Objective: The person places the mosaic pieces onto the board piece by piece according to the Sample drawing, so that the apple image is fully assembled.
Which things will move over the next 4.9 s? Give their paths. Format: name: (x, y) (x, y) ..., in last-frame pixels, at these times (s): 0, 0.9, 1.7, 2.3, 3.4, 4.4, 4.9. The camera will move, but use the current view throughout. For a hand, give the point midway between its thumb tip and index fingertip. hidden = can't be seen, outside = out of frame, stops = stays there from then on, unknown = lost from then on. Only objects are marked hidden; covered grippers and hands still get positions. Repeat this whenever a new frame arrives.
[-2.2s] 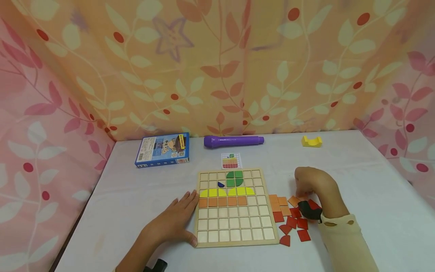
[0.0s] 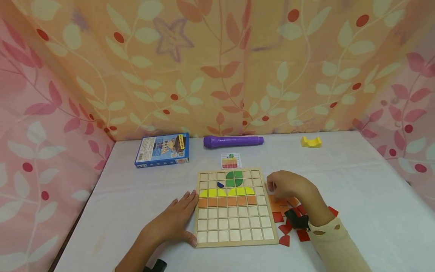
orange square tile: (273, 199) (265, 199) (203, 209) (201, 213) stops
right hand: (272, 197) (264, 196) (202, 212) (202, 214) (303, 218) (313, 225) (308, 220)

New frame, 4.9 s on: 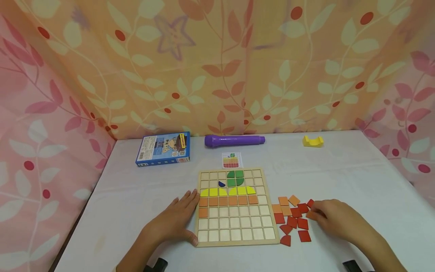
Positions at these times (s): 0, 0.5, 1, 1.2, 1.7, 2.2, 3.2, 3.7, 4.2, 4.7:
orange square tile: (313, 215) (289, 210) (239, 209) (223, 208) (213, 211) stops
orange square tile: (277, 209) (277, 209) (277, 209) (277, 209) (277, 209) (277, 208) (277, 208) (270, 209) (238, 206) (223, 207)
right hand: (309, 220) (287, 213) (239, 209) (224, 209) (215, 212) (236, 222) (280, 209) (274, 208) (242, 205) (224, 209)

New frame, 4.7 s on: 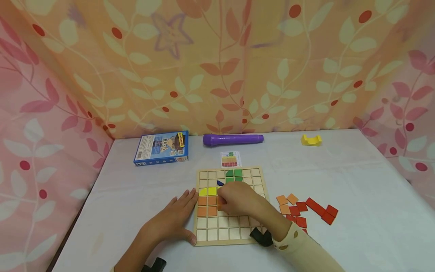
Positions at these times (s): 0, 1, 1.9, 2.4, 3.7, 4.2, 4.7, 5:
orange square tile: (282, 199) hidden (282, 199) (251, 200) (232, 210) stops
orange square tile: (285, 209) (285, 209) (285, 209) (285, 209) hidden (281, 203) (272, 198) (256, 199)
right hand: (223, 208) (276, 199) (281, 195) (251, 197) (278, 208) (281, 200) (271, 196) (256, 200)

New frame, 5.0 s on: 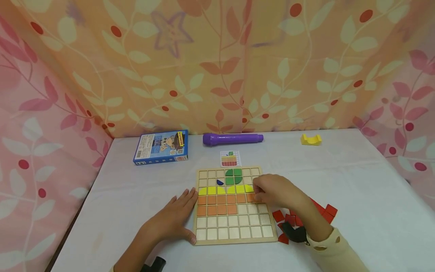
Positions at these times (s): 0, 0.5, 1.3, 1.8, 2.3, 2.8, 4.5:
orange square tile: (256, 199) (241, 206) stops
orange square tile: (294, 199) (294, 199) (294, 199) (278, 202) (264, 205) (249, 208) (253, 208)
right hand: (256, 199) (240, 205) (256, 197) (290, 198) (276, 195) (250, 211) (320, 213)

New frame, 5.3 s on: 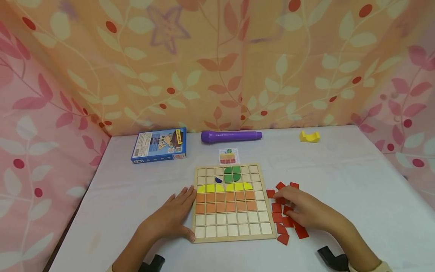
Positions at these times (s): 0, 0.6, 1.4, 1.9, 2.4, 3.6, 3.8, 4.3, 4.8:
red square tile: (277, 218) (277, 217) (273, 201) stops
red square tile: (302, 232) (295, 220) (287, 205) (291, 207) (264, 217) (197, 220) stops
red quarter-circle tile: (281, 229) (280, 228) (276, 210) stops
red quarter-circle tile: (283, 239) (281, 238) (285, 215) stops
red square tile: (287, 221) (287, 222) (280, 195) stops
red square tile: (277, 208) (266, 189) stops
red square tile: (288, 211) (284, 212) (278, 188) stops
red square tile: (271, 193) (263, 173) stops
red square tile: (280, 201) (266, 180) stops
right hand: (280, 207) (283, 228) (286, 206) (292, 213) (267, 222) (199, 222) (202, 222) (231, 215) (273, 204)

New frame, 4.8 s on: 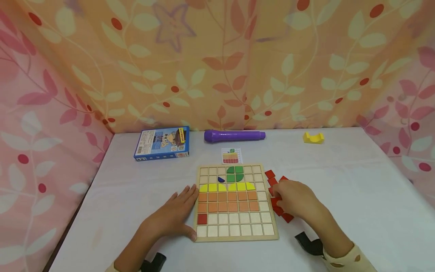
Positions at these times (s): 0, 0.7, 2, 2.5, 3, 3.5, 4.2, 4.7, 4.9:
red square tile: (275, 202) (275, 201) (229, 216) (212, 218) stops
right hand: (276, 205) (278, 205) (233, 220) (214, 221) (216, 221) (263, 197) (283, 190) stops

